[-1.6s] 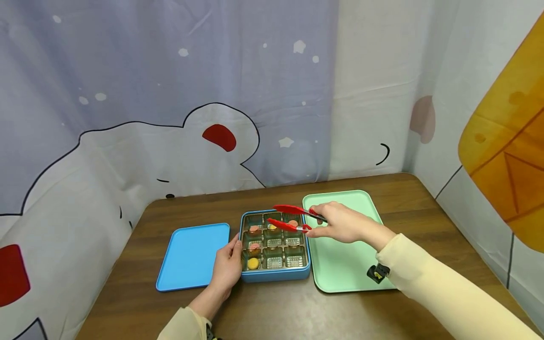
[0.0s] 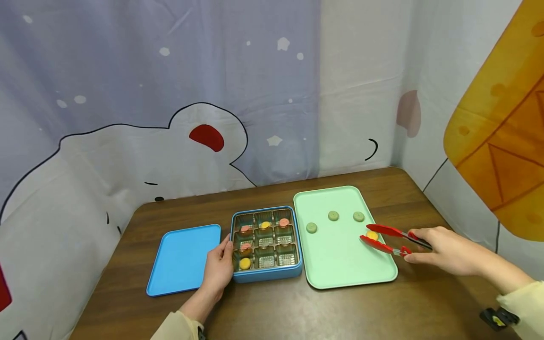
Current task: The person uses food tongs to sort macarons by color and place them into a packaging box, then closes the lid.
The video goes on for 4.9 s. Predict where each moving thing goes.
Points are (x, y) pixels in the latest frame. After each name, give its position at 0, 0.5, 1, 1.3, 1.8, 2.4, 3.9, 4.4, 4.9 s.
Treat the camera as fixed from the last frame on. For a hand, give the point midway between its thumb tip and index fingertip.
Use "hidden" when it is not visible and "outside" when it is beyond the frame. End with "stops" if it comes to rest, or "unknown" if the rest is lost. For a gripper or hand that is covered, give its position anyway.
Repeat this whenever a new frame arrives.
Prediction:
red food tongs: (410, 244) (410, 244) (385, 235) (351, 232) (311, 233) (317, 229) (346, 233) (345, 225) (337, 230)
yellow macaron: (372, 235) (371, 236) (347, 226) (314, 226) (275, 229) (265, 244) stops
green macaron: (311, 228) (311, 228) (311, 228) (311, 228) (311, 228) (311, 228) (313, 226) (306, 216) (296, 221)
right hand: (397, 247) (398, 248) (375, 238) (346, 239) (310, 241) (312, 235) (342, 240) (337, 233) (329, 233)

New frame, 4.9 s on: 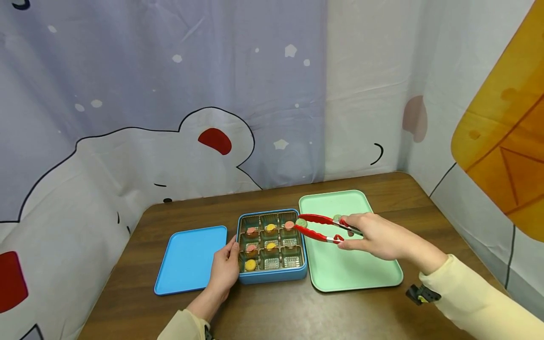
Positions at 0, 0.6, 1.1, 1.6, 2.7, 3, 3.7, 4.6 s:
red food tongs: (342, 232) (319, 246) (313, 252) (328, 240) (368, 226) (370, 227) (371, 227) (341, 233)
green macaron: (301, 223) (278, 239) (270, 244) (272, 264) stops
green macaron: (338, 218) (338, 218) (338, 218) (338, 218) (338, 218) (339, 219) (337, 218) (302, 224)
right hand: (334, 236) (316, 253) (310, 257) (322, 245) (362, 232) (363, 232) (363, 232) (334, 239)

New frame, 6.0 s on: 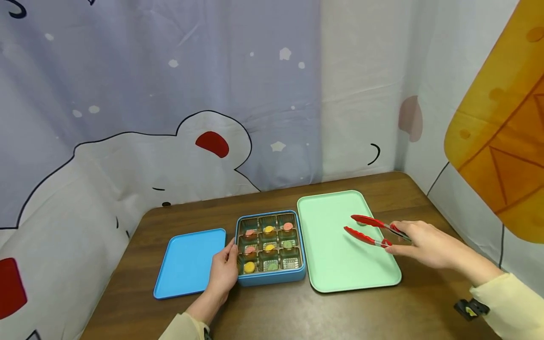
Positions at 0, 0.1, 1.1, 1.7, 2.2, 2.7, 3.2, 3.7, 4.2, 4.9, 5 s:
red food tongs: (391, 236) (396, 235) (397, 232) (395, 229) (370, 233) (344, 247) (334, 257) (344, 251) (374, 229) (424, 228) (424, 231)
green macaron: (361, 222) (361, 222) (362, 220) (357, 215) (329, 222) (301, 238) (292, 249) (292, 262) stops
right hand: (381, 238) (385, 239) (388, 235) (386, 235) (361, 238) (337, 253) (329, 263) (337, 255) (365, 233) (413, 235) (413, 237)

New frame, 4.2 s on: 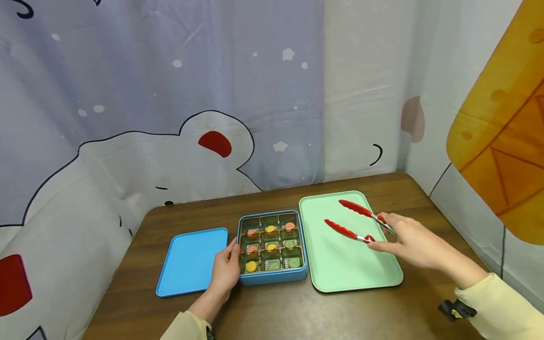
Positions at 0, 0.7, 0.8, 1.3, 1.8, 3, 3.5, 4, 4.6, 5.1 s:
red food tongs: (376, 230) (426, 229) (426, 231) (425, 235) (426, 237) (431, 239) stops
left hand: (236, 239) (236, 239) (236, 239) (236, 239) (236, 239) (209, 233) (178, 242) (163, 249) (163, 255) (162, 255)
right hand: (367, 233) (415, 235) (415, 238) (416, 241) (421, 245) (423, 243) (421, 230) (415, 217) (409, 217) (407, 218)

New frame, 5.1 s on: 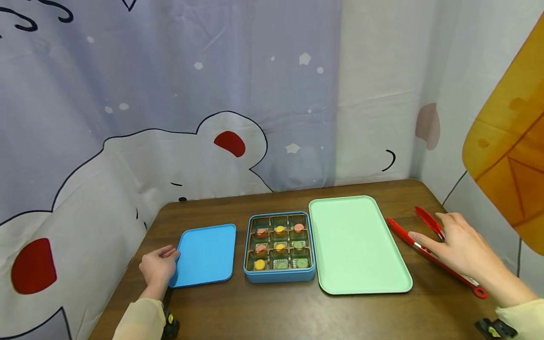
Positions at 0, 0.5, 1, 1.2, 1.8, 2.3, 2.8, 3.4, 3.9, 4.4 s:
blue square lid: (204, 255) (203, 252) (201, 248) (201, 245) (213, 235) (227, 228) (244, 223) (260, 221) (270, 220) (277, 219)
left hand: (174, 248) (173, 248) (168, 243) (168, 239) (181, 227) (195, 219) (211, 213) (225, 209) (235, 207) (241, 207)
right hand: (418, 224) (420, 224) (413, 219) (407, 217) (372, 207) (342, 206) (315, 210) (298, 210) (297, 212) (307, 218)

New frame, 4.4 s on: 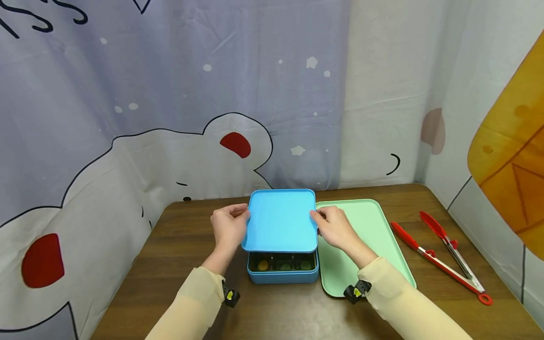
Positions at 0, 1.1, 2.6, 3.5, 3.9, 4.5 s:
blue square lid: (281, 220) (284, 208) (286, 219) (281, 239) stops
left hand: (246, 207) (246, 205) (253, 219) (249, 238) (250, 239) (251, 242)
right hand: (311, 219) (311, 198) (313, 211) (307, 237) stops

